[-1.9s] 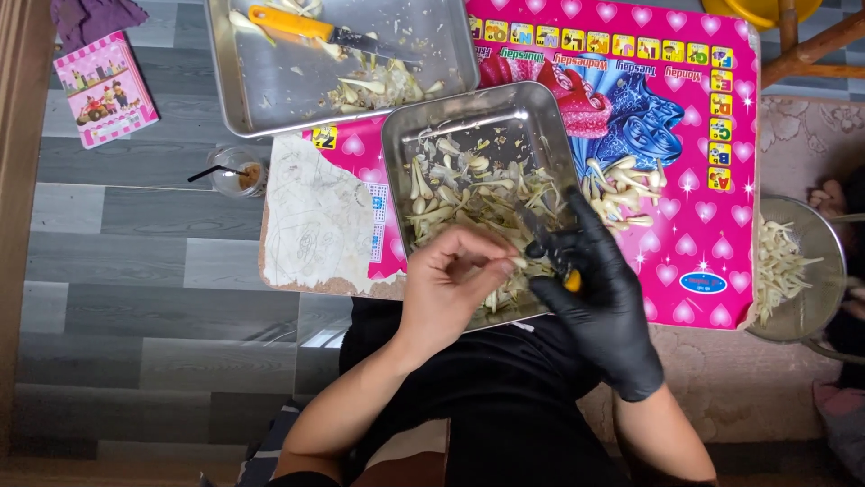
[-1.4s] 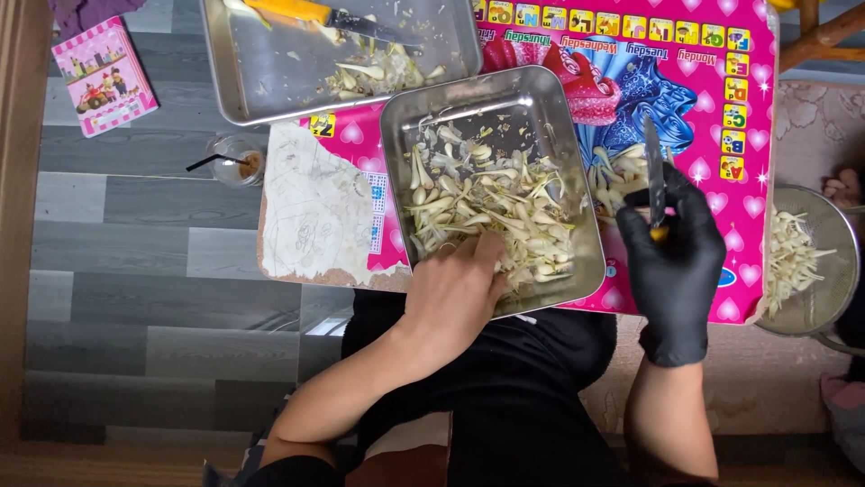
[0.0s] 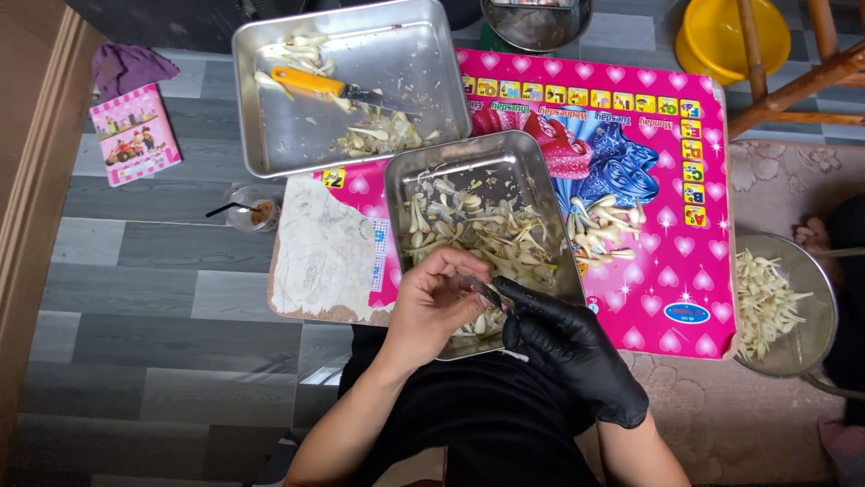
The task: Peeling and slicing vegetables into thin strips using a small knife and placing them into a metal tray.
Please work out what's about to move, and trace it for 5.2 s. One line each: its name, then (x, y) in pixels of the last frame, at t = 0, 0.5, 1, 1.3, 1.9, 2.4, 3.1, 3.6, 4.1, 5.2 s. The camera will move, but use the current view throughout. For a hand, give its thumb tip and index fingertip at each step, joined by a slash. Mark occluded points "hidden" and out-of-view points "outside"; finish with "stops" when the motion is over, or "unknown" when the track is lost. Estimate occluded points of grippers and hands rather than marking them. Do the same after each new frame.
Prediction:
small knife with yellow handle: (503, 303) (503, 300) (511, 309) (508, 305) (506, 303) (529, 303) (508, 302) (512, 306) (503, 301) (527, 316)
small white vegetable bulb: (484, 298) (483, 296) (488, 294) (481, 295) (488, 296) (494, 288) (477, 268) (475, 300) (474, 294) (458, 276)
left hand: (489, 298)/(484, 272) (489, 296)/(479, 272) (502, 300)/(489, 286) (495, 291)/(490, 276) (493, 294)/(489, 283) (503, 293)/(499, 276) (463, 271)/(472, 255) (498, 300)/(484, 290) (499, 294)/(494, 287) (456, 278)/(477, 263)
right hand: (519, 326)/(502, 285) (515, 320)/(497, 283) (519, 326)/(498, 283) (512, 326)/(501, 289) (510, 326)/(505, 291) (526, 298)/(519, 267) (513, 318)/(503, 271) (518, 328)/(509, 284) (507, 329)/(501, 287) (527, 308)/(514, 266)

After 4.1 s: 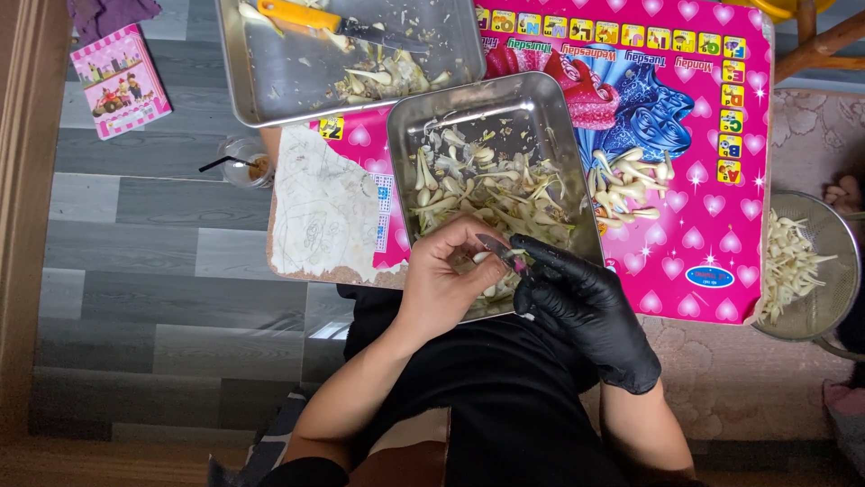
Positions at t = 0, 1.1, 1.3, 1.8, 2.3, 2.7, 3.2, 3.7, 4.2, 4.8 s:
small knife with yellow handle: (518, 265) (544, 281) (559, 282) (542, 266) (546, 266) (577, 257) (582, 259) (578, 258) (578, 257) (570, 257)
small white vegetable bulb: (487, 257) (470, 238) (476, 247) (490, 269) (496, 260) (512, 262) (525, 264) (521, 271) (529, 269) (522, 278)
left hand: (514, 258)/(510, 251) (467, 240)/(491, 223) (481, 249)/(500, 240) (485, 251)/(503, 242) (484, 249)/(492, 241) (510, 266)/(512, 249) (511, 268)/(510, 265) (500, 254)/(510, 254) (517, 278)/(518, 271) (507, 273)/(507, 276)
right hand: (520, 294)/(516, 249) (544, 273)/(531, 227) (515, 286)/(520, 260) (488, 276)/(512, 243) (502, 269)/(510, 253) (520, 261)/(530, 249) (525, 257)/(530, 254) stops

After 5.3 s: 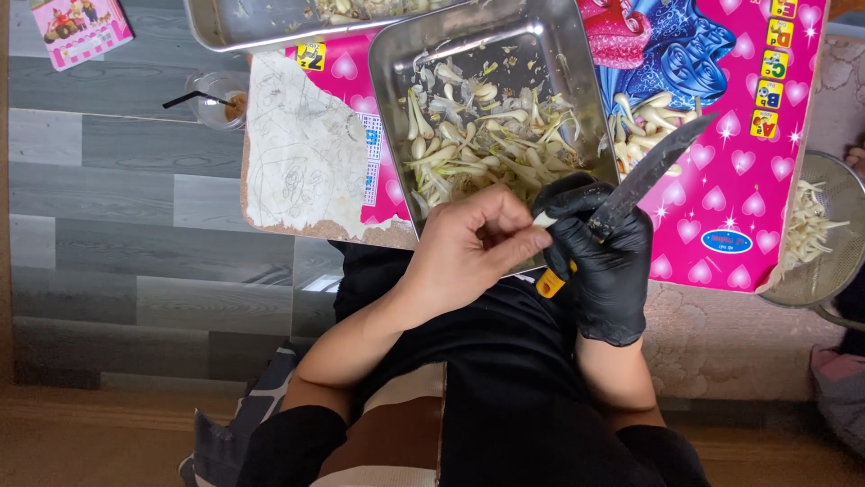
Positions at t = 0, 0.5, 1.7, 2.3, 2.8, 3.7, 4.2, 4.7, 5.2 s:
small knife with yellow handle: (611, 214) (621, 216) (627, 254) (561, 253) (560, 253) (559, 238) (582, 237) (567, 257) (560, 244)
small white vegetable bulb: hidden hidden (538, 173) (529, 217) (529, 221) (528, 232) (529, 225) (520, 215) (545, 220)
left hand: (545, 234)/(527, 236) (526, 217)/(538, 213) (534, 185)/(547, 175) (534, 222)/(539, 204) (532, 225)/(537, 208) (545, 231)/(535, 223) (536, 227)/(541, 207) (531, 221)/(532, 207) (536, 220)/(541, 217)
right hand: (548, 201)/(548, 201) (547, 201)/(562, 196) (632, 245)/(638, 181) (549, 272)/(552, 223) (546, 275)/(549, 233) (548, 254)/(561, 221) (576, 243)/(593, 182) (574, 256)/(556, 221) (559, 255)/(552, 206)

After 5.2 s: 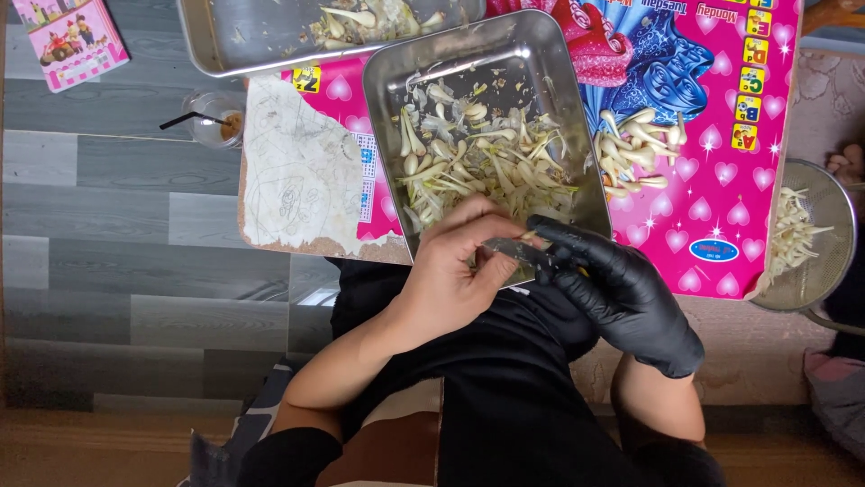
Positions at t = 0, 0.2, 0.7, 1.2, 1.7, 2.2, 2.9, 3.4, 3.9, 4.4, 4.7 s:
small knife with yellow handle: (549, 261) (549, 259) (531, 255) (580, 220) (535, 249) (540, 255) (586, 237) (567, 265) (568, 255) (555, 257) (559, 256)
small white vegetable bulb: (532, 239) (531, 238) (526, 233) (522, 229) (500, 226) hidden hidden (550, 217) (552, 204) stops
left hand: (523, 240)/(529, 236) (519, 244)/(526, 246) (524, 241)/(536, 238) (522, 239)/(526, 209) (508, 226)/(509, 200) (511, 246)/(500, 202) (559, 229)/(549, 195) (546, 218)/(538, 186) (550, 219)/(543, 195) (548, 220)/(536, 191) (541, 220)/(535, 190)
right hand: (548, 271)/(539, 225) (547, 271)/(538, 234) (537, 268)/(542, 256) (578, 218)/(578, 187) (536, 271)/(532, 211) (549, 278)/(532, 218) (581, 268)/(571, 211) (573, 252)/(561, 210) (574, 253)/(563, 207) (563, 257)/(556, 208) (569, 254)/(559, 200)

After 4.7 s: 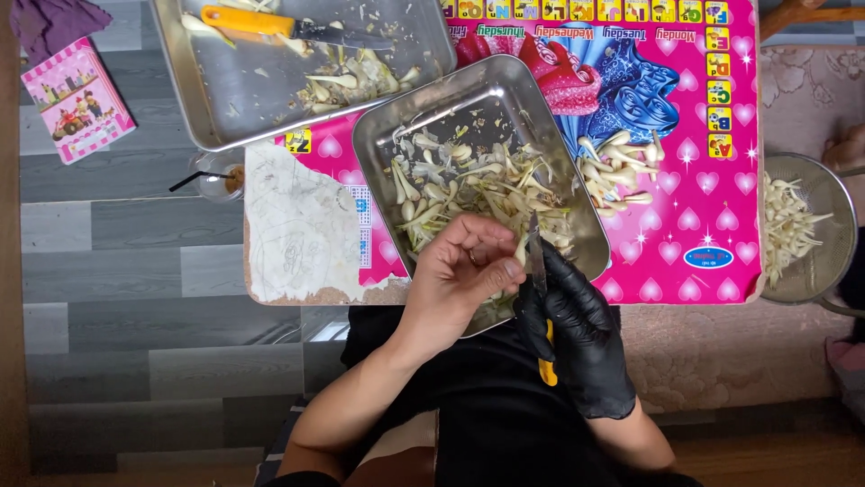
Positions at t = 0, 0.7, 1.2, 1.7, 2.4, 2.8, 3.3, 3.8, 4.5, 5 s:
small knife with yellow handle: (541, 298) (546, 303) (550, 309) (549, 319) (536, 318) (538, 323) (539, 322) (550, 314) (575, 305) (532, 289)
small white vegetable bulb: (522, 252) (527, 248) (518, 250) (523, 261) (523, 262) (520, 264) (523, 258) (522, 262) (488, 244) (503, 263)
left hand: (518, 266)/(511, 237) (524, 269)/(521, 249) (506, 255)/(517, 242) (524, 276)/(513, 262) (533, 292)/(516, 267) (520, 277)/(511, 266) (523, 270)/(515, 266) (499, 268)/(503, 261) (478, 249)/(478, 242) (497, 267)/(491, 264)
right hand: (549, 295)/(535, 242) (557, 301)/(534, 243) (562, 296)/(529, 258) (559, 310)/(536, 262) (539, 318)/(532, 255) (549, 322)/(528, 263) (544, 319)/(528, 265) (559, 313)/(546, 249) (576, 304)/(569, 235) (540, 314)/(531, 252)

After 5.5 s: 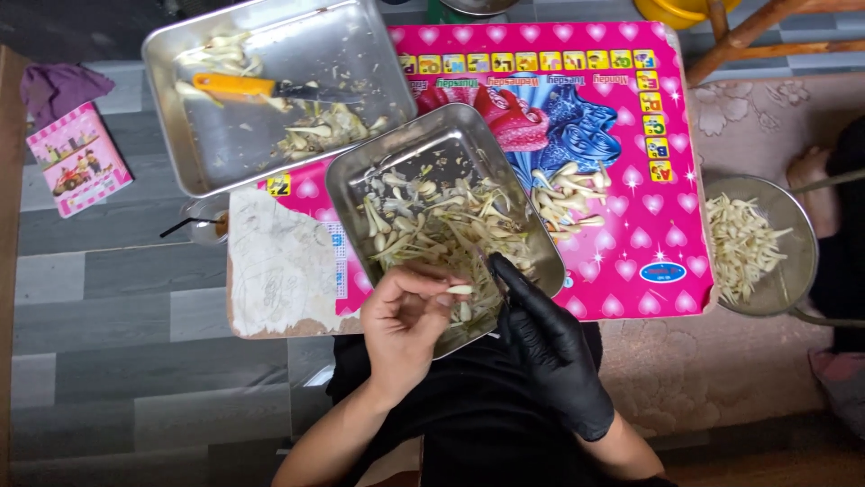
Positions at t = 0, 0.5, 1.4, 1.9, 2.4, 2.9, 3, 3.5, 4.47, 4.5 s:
small knife with yellow handle: (507, 298) (594, 301) (580, 318) (549, 356) (558, 369) (543, 327) (545, 326) (538, 323) (534, 317) (533, 318)
deep steel tray of vegetable bulbs: (445, 233) (445, 233) (453, 249) (448, 263) (452, 257) stops
small white vegetable bulb: (459, 289) (532, 310) hidden hidden hidden hidden hidden hidden hidden hidden
small white vegetable bulb: hidden hidden hidden hidden (472, 302) (500, 331) (501, 335) (504, 329) (477, 330) (475, 333)
left hand: (450, 293)/(445, 294) (474, 325)/(470, 330) (405, 283)/(436, 250) (409, 292)/(424, 287) (460, 313)/(471, 292) (504, 340)/(497, 334) (508, 342)/(503, 333) (511, 337)/(507, 318) (489, 338)/(484, 315) (488, 338)/(483, 323)
right hand: (509, 312)/(499, 263) (554, 296)/(554, 280) (544, 320)/(542, 282) (507, 370)/(512, 324) (512, 379)/(501, 334) (499, 329)/(498, 317) (503, 327)/(509, 326) (504, 318)/(506, 316) (498, 334)/(503, 298) (493, 338)/(496, 292)

